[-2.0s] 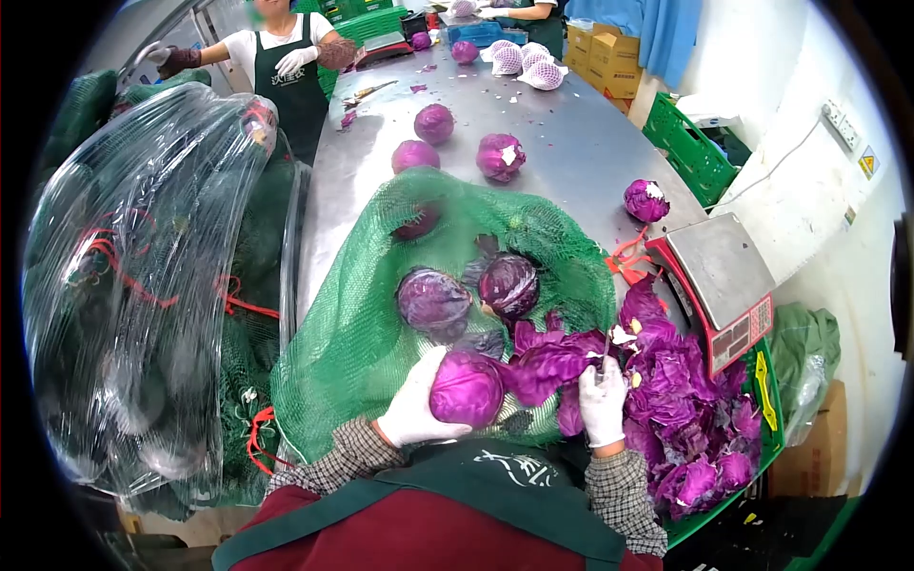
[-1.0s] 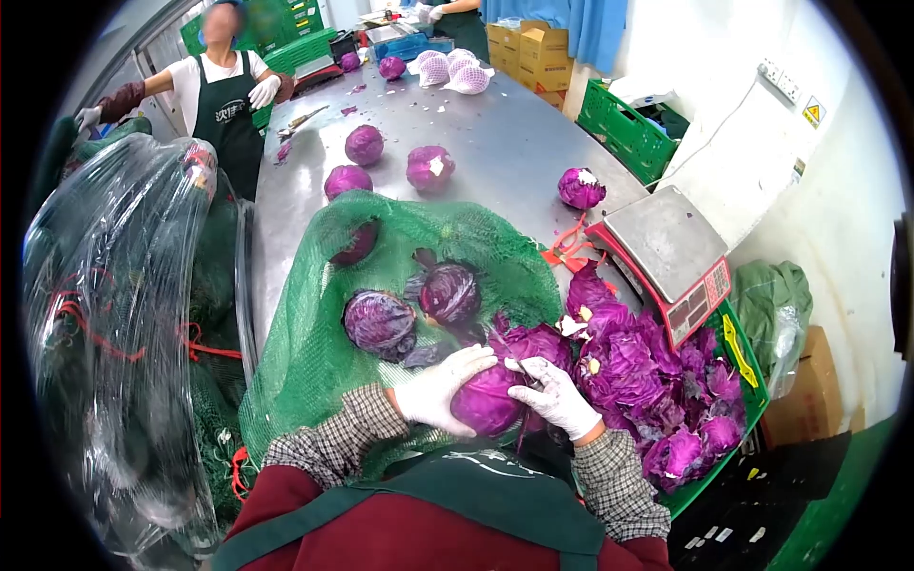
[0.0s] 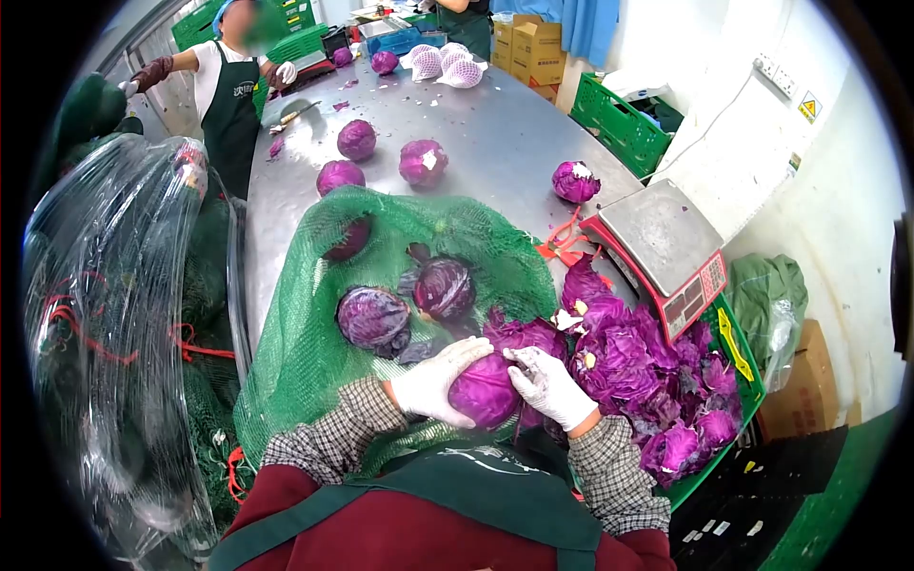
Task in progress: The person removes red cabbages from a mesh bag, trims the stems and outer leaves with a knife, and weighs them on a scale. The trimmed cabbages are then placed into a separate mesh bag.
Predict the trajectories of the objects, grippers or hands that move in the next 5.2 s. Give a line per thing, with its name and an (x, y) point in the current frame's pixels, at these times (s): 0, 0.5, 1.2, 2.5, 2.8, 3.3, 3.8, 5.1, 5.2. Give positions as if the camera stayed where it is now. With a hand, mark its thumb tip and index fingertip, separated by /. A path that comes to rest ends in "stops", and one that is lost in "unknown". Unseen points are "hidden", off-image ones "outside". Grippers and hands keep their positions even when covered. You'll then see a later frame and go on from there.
bright purple cabbage head: (484, 391) (482, 393) (478, 377) (476, 359) (470, 370) (464, 376) (493, 348) (445, 379) (447, 382)
curved knife with wooden handle: (523, 371) (551, 355) (557, 375) (515, 348) (584, 364) (501, 366) (513, 349) (561, 356) (617, 396)
purple cabbage leaf: hidden hidden hidden hidden hidden hidden hidden (524, 361) (591, 362)
left hand: (468, 425)/(487, 346) (467, 428)/(487, 349) (467, 414)/(477, 332) (468, 371)/(469, 317) (448, 349)/(468, 334) (432, 369)/(465, 398) (498, 385)/(477, 303) (441, 380)/(435, 349) (435, 381)/(437, 350)
right hand: (511, 371)/(508, 355) (536, 367)/(535, 361) (547, 394)/(545, 380) (511, 372)/(515, 365) (568, 386)/(570, 387) (496, 394)/(502, 358) (513, 363)/(519, 335) (558, 381)/(559, 370) (614, 380)/(612, 384)

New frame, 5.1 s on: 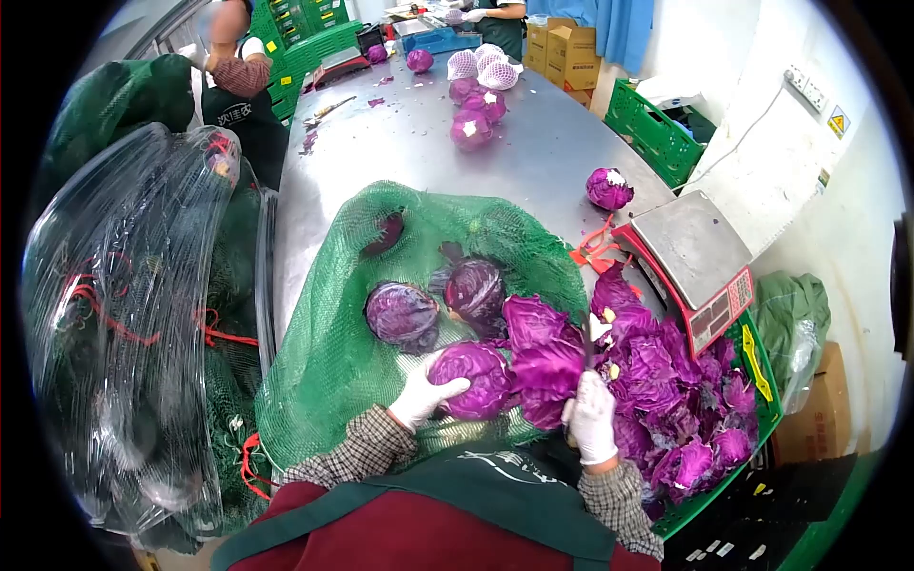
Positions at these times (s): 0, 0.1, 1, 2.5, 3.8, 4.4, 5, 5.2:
bright purple cabbage head: (470, 380) (471, 383) (520, 397) (524, 397) (497, 400) (502, 398) (506, 376) (508, 378)
curved knife with wooden handle: (587, 364) (639, 408) (574, 390) (539, 396) (540, 394) (613, 374) (555, 381) (566, 378)
purple cabbage leaf: (550, 367) (615, 371) (719, 443) stops
left hand: (465, 381)/(462, 350) (460, 381)/(464, 351) (518, 402)/(516, 357) (532, 433)/(508, 353) (494, 421)/(482, 365) (473, 371)/(505, 367) (500, 366)/(505, 350) (504, 367)/(505, 352)
right hand: (582, 389)/(583, 378) (638, 392)/(635, 395) (554, 398)/(554, 383) (541, 418)/(555, 388) (519, 401)/(533, 379) (603, 368)/(595, 362) (525, 394)/(546, 363) (535, 394)/(547, 383)

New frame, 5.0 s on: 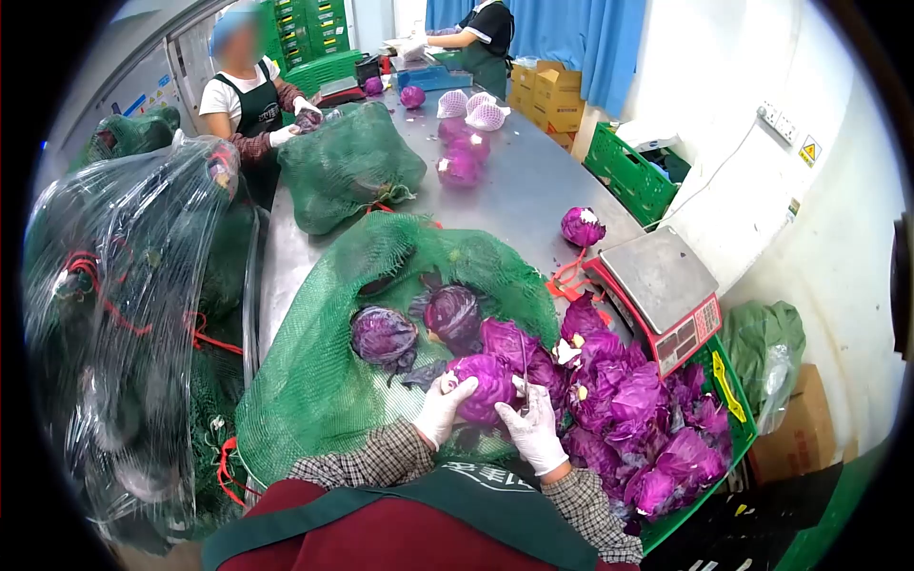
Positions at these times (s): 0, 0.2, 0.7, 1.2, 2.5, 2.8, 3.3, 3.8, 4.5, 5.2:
bright purple cabbage head: (480, 390) (482, 393) (466, 372) (494, 374) (482, 365) (501, 380) (487, 393) (477, 387) (496, 398) (509, 396)
curved knife with wooden handle: (526, 395) (536, 393) (576, 446) (570, 401) (577, 362) (596, 368) (579, 404) (563, 401) (517, 396) (555, 383)
left hand: (474, 379)/(479, 367) (478, 382)/(479, 370) (440, 355)/(464, 356) (438, 361)/(495, 353) (434, 351)/(489, 335) (460, 354)/(511, 353) (455, 378)/(486, 368) (487, 416)/(453, 359) (499, 432)/(475, 370) (517, 418)/(493, 363)
right hand: (497, 408)/(517, 379) (507, 408)/(518, 399) (558, 439)/(564, 430) (528, 416)/(549, 378) (546, 375)/(545, 370) (576, 374)/(570, 365) (559, 396)/(570, 377) (551, 406)/(551, 392) (515, 421)/(527, 392) (551, 381)/(550, 375)

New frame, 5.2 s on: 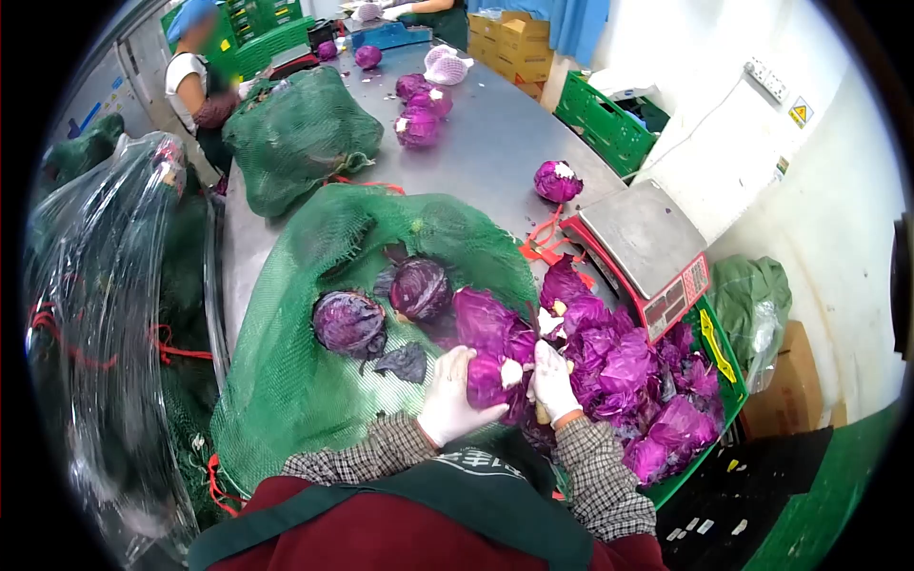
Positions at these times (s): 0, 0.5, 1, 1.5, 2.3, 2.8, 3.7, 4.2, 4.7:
bright purple cabbage head: (488, 381) (452, 365) (526, 357) (554, 350) (544, 365) (537, 385) (525, 378) (523, 383) (524, 372)
curved knife with wooden handle: (538, 357) (676, 382) (582, 428) (609, 417) (580, 377) (678, 398) (582, 422) (580, 418) (636, 382)
purple cabbage leaf: hidden (670, 361) (678, 422) stops
left hand: (499, 404)/(468, 347) (402, 347)/(450, 319) (492, 348)/(527, 314) (535, 362)/(557, 295) (534, 388)/(544, 310) (505, 396)/(535, 329) (490, 387)/(528, 322) (488, 390)/(523, 325) (492, 390)/(514, 318)
right hand: (534, 356)/(532, 348) (687, 374)/(655, 375) (569, 439)/(560, 412) (594, 430)/(601, 403) (578, 401)/(603, 352) (670, 395)/(694, 369) (596, 450)/(586, 432) (589, 445)/(589, 428) (609, 399)/(620, 376)

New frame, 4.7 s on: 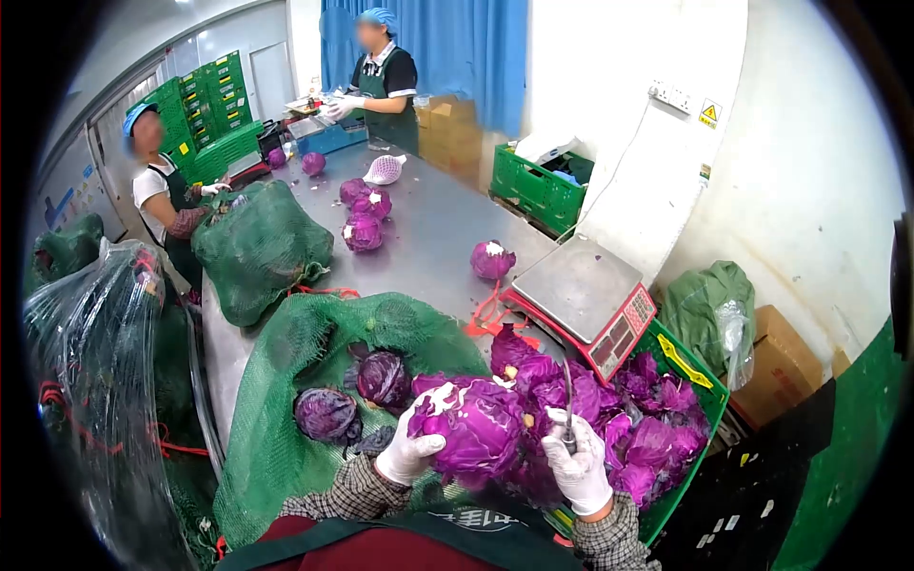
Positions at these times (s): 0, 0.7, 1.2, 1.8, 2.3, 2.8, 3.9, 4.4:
bright purple cabbage head: (467, 427) (523, 344) (573, 273) (565, 278) (568, 269) (483, 349) (429, 391) (424, 401)
curved knife with wooden handle: (568, 415) (580, 449) (580, 460) (564, 457) (553, 461) (570, 416) (500, 419) (505, 397)
left hand: (439, 443)/(454, 386) (514, 379)/(516, 311) (567, 312)/(588, 257) (539, 292)/(545, 229) (568, 294)/(575, 242) (432, 307)/(491, 315) (390, 377)/(446, 364) (385, 385)/(430, 362)
right hand: (547, 435)/(553, 414) (564, 464)/(561, 452) (560, 473)/(560, 459) (547, 466)/(544, 454) (538, 466)/(536, 455) (550, 432)/(547, 420) (477, 439)/(489, 405) (465, 421)/(473, 414)

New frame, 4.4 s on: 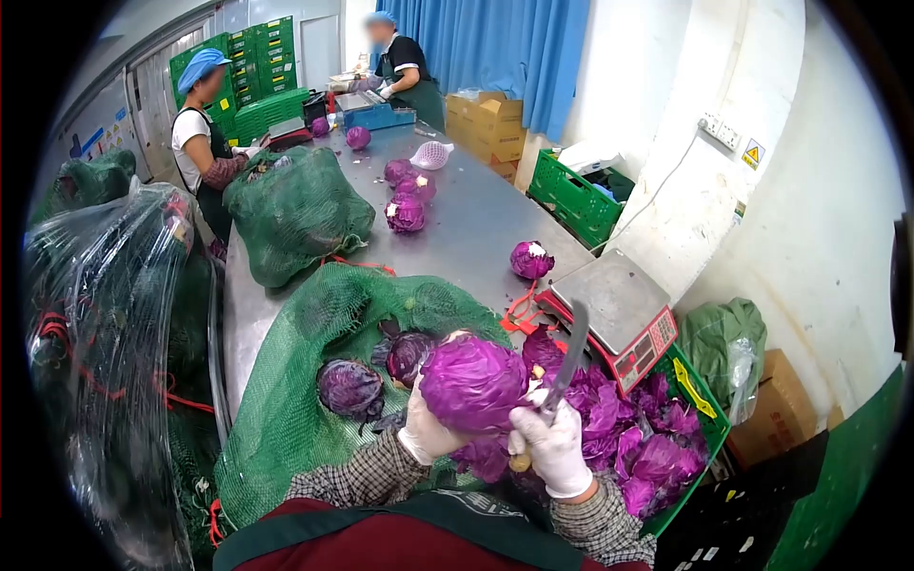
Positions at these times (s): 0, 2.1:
bright purple cabbage head: (473, 385) (431, 212)
left hand: (438, 364)/(482, 348) (438, 209)/(409, 207)
right hand: (517, 409)/(523, 403) (507, 397)/(504, 397)

